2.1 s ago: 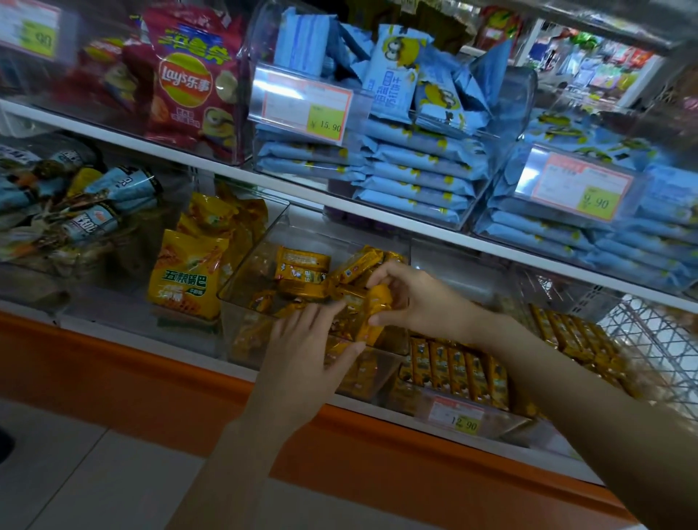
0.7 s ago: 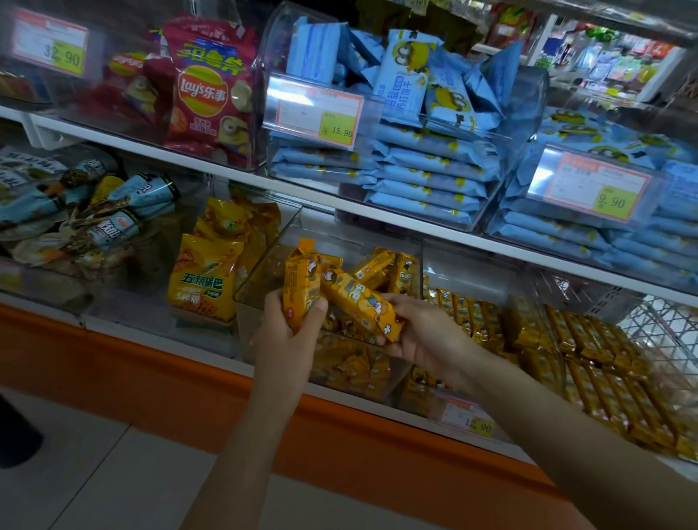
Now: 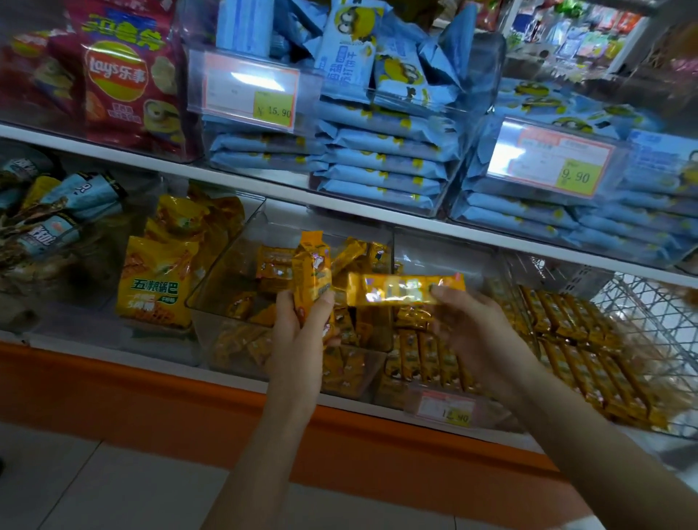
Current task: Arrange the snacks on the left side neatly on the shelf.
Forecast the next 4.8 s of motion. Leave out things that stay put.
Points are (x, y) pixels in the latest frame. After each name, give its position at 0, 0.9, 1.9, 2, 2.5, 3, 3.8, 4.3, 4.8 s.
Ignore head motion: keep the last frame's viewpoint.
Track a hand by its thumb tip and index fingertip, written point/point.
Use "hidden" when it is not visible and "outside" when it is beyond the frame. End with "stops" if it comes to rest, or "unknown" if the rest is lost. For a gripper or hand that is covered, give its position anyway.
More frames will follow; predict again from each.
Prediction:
yellow wrapped snack bar: (312, 278) (339, 272) (426, 303) (433, 312) (453, 305) (426, 292) stops
left hand: (325, 289)/(324, 279) (348, 282)/(344, 275) (414, 305)/(423, 300) (428, 313)/(429, 297) (410, 317)/(406, 290) (383, 352)/(374, 346) (249, 330)/(247, 324) (236, 330)/(243, 321) (232, 306)/(237, 300)
right hand: (432, 291)/(421, 285) (414, 274)/(413, 283) (425, 311)/(416, 296) (451, 302)/(441, 280) (455, 319)/(447, 323) (428, 288)/(426, 294) (299, 272)/(302, 246) (285, 279)/(281, 242) (263, 246)/(276, 246)

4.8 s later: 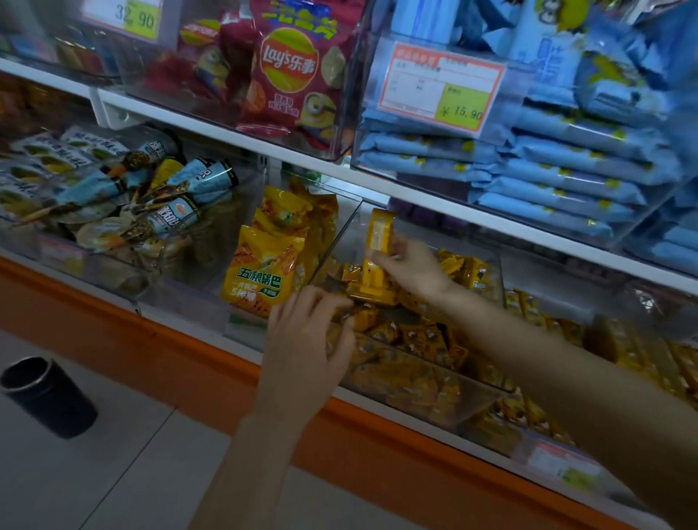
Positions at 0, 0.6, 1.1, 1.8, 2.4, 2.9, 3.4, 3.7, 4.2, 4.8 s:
yellow wrapped snack bar: (377, 251) (418, 318) (422, 327) (333, 259) (348, 243) (351, 248) (408, 251) (482, 267) (478, 281) (490, 279)
yellow wrapped snack bar: (370, 277) (370, 277) (370, 277) (370, 277) (374, 271) (378, 266) (434, 297) (499, 304) (536, 325) (562, 324)
left hand: (350, 314)/(349, 306) (411, 314)/(425, 301) (437, 353)/(426, 322) (339, 275)/(322, 255) (353, 252)/(335, 242) (352, 264)/(337, 247) (420, 261)/(408, 237) (498, 274)/(497, 243) (484, 293)/(481, 263) (484, 289)/(487, 262)
right hand: (366, 250)/(375, 251) (430, 303)/(412, 302) (446, 326)/(437, 294) (389, 277)/(383, 254) (353, 301)/(347, 275) (363, 255)/(374, 253) (437, 288)/(438, 279) (513, 290)/(485, 300) (550, 312)/(541, 304) (569, 309)/(565, 310)

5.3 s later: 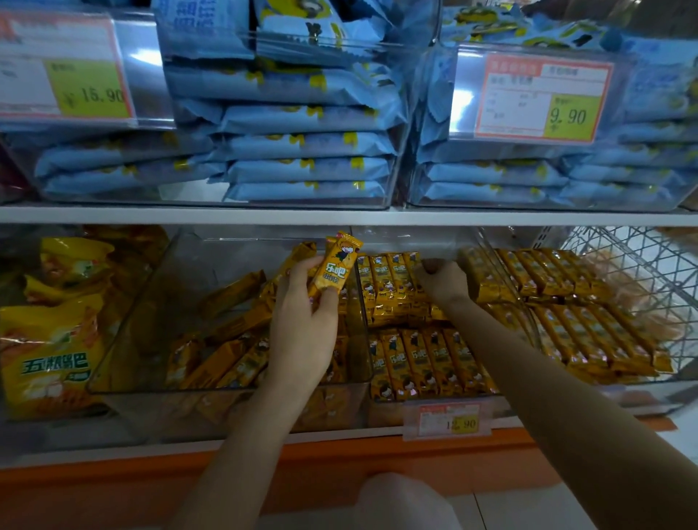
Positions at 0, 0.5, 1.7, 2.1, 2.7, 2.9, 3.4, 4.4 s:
yellow wrapped snack bar: (335, 266) (362, 265) hidden hidden hidden hidden hidden hidden
yellow wrapped snack bar: (292, 267) (292, 267) (292, 267) (272, 277) (265, 291) (254, 286) (366, 270) (395, 300)
left hand: (326, 282)/(324, 250) (375, 281)/(357, 255) (387, 317)/(384, 309) (236, 329)/(232, 316) (136, 353)/(149, 351) (145, 353)/(151, 342) (311, 285)/(303, 257) (352, 273)/(353, 272)
right hand: (418, 263)/(418, 272) (375, 278)/(358, 274) (448, 289)/(447, 267) (294, 272)/(273, 248) (286, 273)/(269, 260) (274, 280)/(262, 259) (380, 234)/(370, 253) (401, 306)/(406, 297)

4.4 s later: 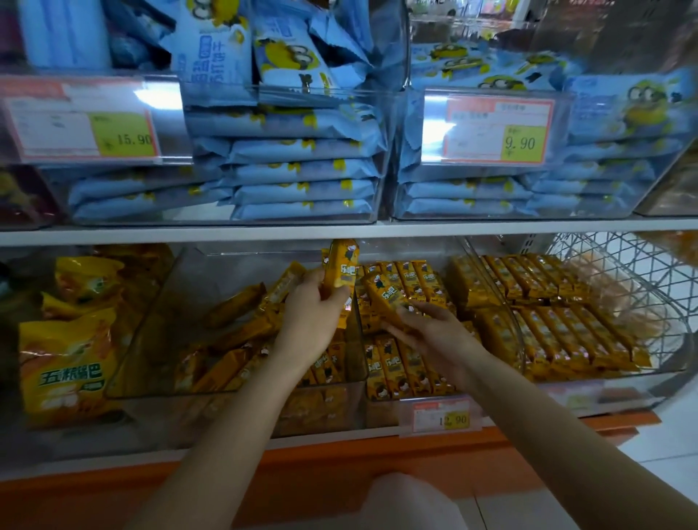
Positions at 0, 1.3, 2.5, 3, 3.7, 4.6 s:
yellow wrapped snack bar: (387, 306) (442, 263) hidden hidden hidden hidden
yellow wrapped snack bar: (341, 271) (328, 281) (266, 286) (93, 305) (85, 313) (129, 299)
yellow wrapped snack bar: (234, 305) (234, 305) (234, 305) (234, 305) (216, 279) (225, 299)
left hand: (346, 281)/(348, 281) (330, 293)/(318, 276) (272, 291)/(265, 275) (94, 323)/(77, 292) (100, 328)/(78, 310) (126, 310)/(117, 288)
right hand: (393, 311)/(398, 303) (449, 258)/(467, 257) (338, 295)/(326, 276) (234, 297)/(226, 272) (220, 285)/(231, 267) (233, 304)/(247, 291)

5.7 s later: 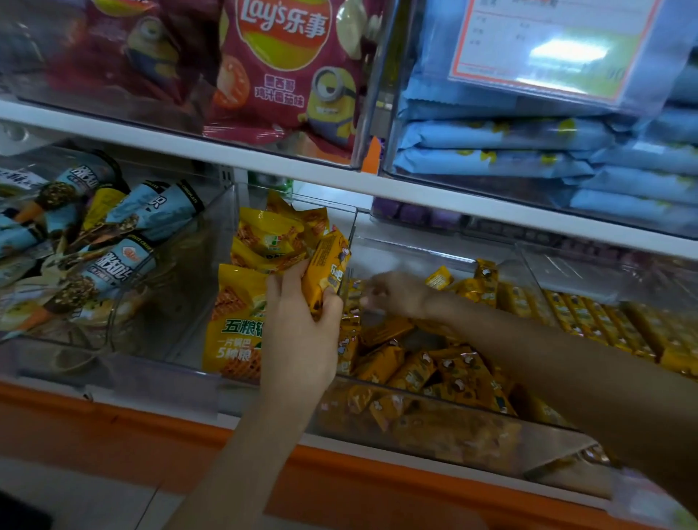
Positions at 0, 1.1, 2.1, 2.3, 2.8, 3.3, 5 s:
yellow wrapped snack bar: (325, 270) (328, 268) (332, 265) (330, 265) (380, 260) (356, 287) (365, 298)
yellow wrapped snack bar: (437, 282) (389, 293) (371, 299) stops
yellow wrapped snack bar: hidden (449, 324) hidden hidden hidden hidden (422, 290)
left hand: (326, 278)/(310, 247) (331, 280)/(314, 245) (335, 281)/(313, 242) (335, 280)/(315, 241) (370, 287)/(363, 263) (344, 331)/(352, 333) (356, 337)/(358, 327)
right hand: (361, 300)/(364, 286) (384, 274)/(400, 278) (376, 313)/(370, 283) (369, 282)/(369, 260) (381, 247)/(365, 253) (351, 281)/(366, 294) (429, 310)/(435, 294)

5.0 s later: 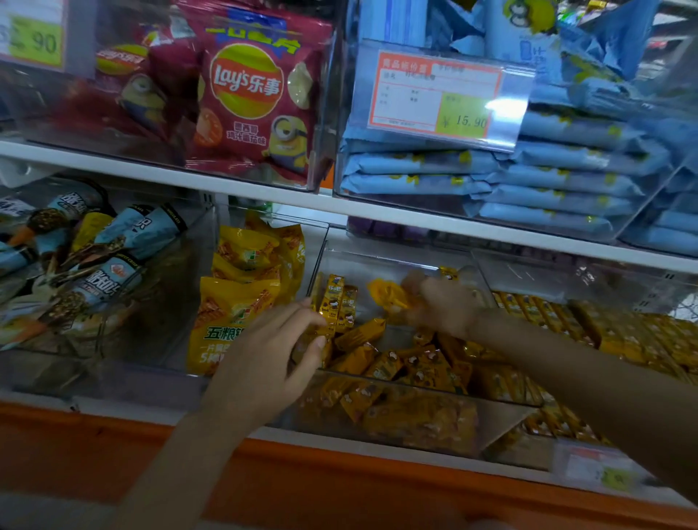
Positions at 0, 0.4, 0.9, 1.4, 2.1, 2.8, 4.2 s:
yellow wrapped snack bar: (390, 296) (356, 273) (338, 273) (339, 278) (338, 276) (315, 267) (321, 272)
yellow wrapped snack bar: hidden hidden (405, 311) (381, 298) (389, 307) (384, 289) (346, 298)
left hand: (323, 334)/(326, 327) (373, 290)/(347, 267) (342, 279)/(328, 286) (341, 285)/(324, 274) (348, 287)/(323, 269) (335, 276)/(318, 277) (337, 281)/(318, 281)
right hand: (393, 313)/(400, 299) (359, 275)/(343, 286) (415, 320)/(408, 293) (396, 291)/(392, 280) (381, 294)/(356, 298) (377, 289)/(379, 291) (377, 327)/(371, 318)

